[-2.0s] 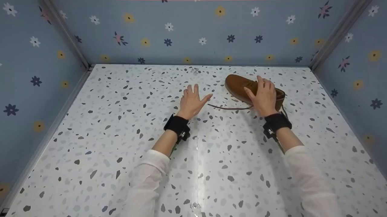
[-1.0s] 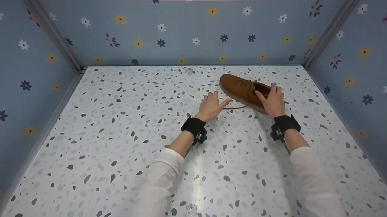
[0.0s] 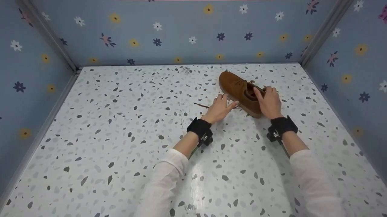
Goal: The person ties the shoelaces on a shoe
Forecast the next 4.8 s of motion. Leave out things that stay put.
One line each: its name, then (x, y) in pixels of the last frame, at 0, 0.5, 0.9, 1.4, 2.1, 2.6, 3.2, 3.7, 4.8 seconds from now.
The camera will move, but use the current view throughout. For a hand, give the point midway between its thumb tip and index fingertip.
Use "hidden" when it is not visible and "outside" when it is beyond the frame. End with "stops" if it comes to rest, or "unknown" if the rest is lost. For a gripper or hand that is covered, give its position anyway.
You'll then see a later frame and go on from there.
brown leather shoe: (242, 92) (240, 93) (238, 93) (237, 94) (234, 95) (229, 95) (224, 94) (219, 95) (213, 97)
right hand: (256, 87) (252, 89) (250, 88) (243, 90) (239, 90) (233, 93) (228, 90) (223, 91) (216, 94)

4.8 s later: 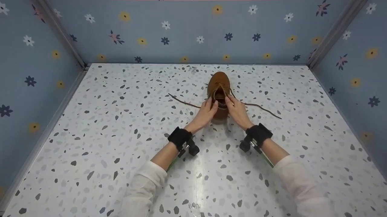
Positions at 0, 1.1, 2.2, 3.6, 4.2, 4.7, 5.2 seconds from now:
brown leather shoe: (220, 96) (217, 100) (217, 100) (216, 111) (215, 114) stops
left hand: (209, 98) (207, 100) (207, 98) (208, 111) stops
right hand: (223, 94) (222, 88) (216, 85) (215, 96) (215, 100) stops

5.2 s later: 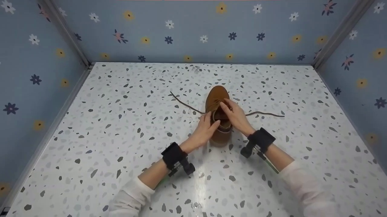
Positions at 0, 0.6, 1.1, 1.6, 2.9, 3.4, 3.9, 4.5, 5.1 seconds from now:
left hand: (210, 113) (210, 105) (209, 93) stops
right hand: (219, 99) (226, 99) (232, 102) (235, 107) (229, 106) (230, 97) (231, 92) (230, 87) (226, 82)

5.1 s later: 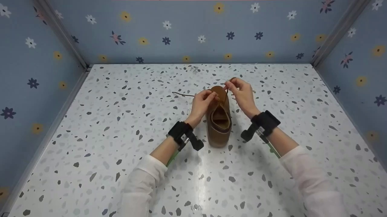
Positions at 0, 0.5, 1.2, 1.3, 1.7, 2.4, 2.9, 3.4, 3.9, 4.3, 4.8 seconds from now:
brown shoelace: (221, 100) (223, 98) (222, 91) (222, 91) (220, 90) (215, 87) (215, 90) stops
left hand: (210, 92) (213, 92) (217, 91) (218, 91) (219, 90) (218, 91) stops
right hand: (225, 83) (221, 78) (214, 73) (214, 72) (210, 71) (201, 73) (204, 72) (218, 78) (213, 86) (211, 88) (210, 89)

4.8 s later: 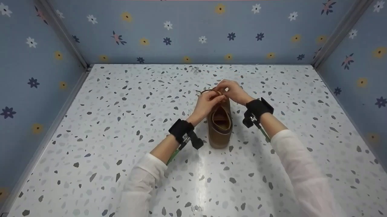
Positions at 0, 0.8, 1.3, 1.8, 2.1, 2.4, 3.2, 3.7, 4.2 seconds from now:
right hand: (212, 89) (220, 78) (226, 72) (233, 72) (237, 73) (242, 75) (243, 76) (239, 74) (233, 69)

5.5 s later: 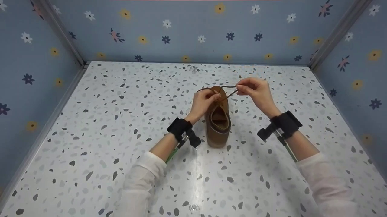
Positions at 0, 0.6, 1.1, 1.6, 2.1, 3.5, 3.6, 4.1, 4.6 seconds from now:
brown shoelace: (223, 95) (223, 95) (222, 96) (221, 99) (221, 99) (217, 99) (217, 100) (216, 102) (216, 103)
left hand: (214, 92) (214, 92) (214, 92) (213, 92) (213, 93) (211, 98) (211, 99) (213, 104) (213, 104)
right hand: (234, 84) (231, 91) (226, 97) (220, 100) (217, 101) (216, 96) (215, 97) (214, 99) (214, 100)

